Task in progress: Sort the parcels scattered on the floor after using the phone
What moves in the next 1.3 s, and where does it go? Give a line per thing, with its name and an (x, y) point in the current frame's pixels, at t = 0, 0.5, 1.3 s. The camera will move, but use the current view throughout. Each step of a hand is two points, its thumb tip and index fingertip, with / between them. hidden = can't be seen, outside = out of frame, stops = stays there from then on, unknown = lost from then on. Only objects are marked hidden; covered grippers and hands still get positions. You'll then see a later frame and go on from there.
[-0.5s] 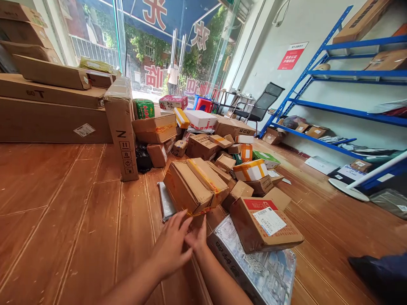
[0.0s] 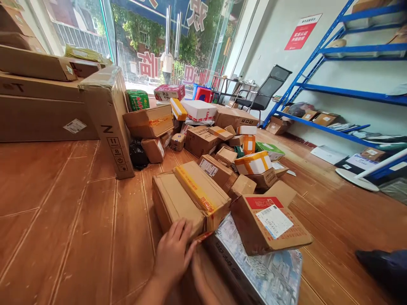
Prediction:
brown cardboard box with yellow tape: (189, 200) (81, 296) outside
left hand: (191, 239)/(193, 220) outside outside

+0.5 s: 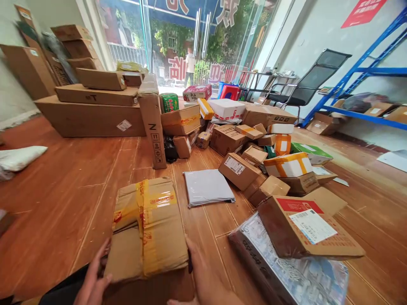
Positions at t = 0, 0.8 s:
brown cardboard box with yellow tape: (148, 237) (105, 249)
left hand: (95, 262)/(103, 241) (82, 269)/(80, 224)
right hand: outside/(183, 237) (143, 291)/(152, 260)

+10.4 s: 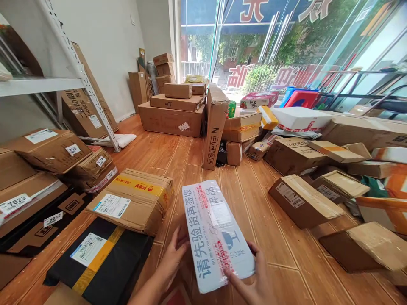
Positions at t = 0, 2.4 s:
blue and white patterned box: (215, 233) (200, 187)
left hand: (192, 241)/(185, 224) (170, 187)/(166, 178)
right hand: (229, 260)/(244, 240) (211, 185)/(215, 185)

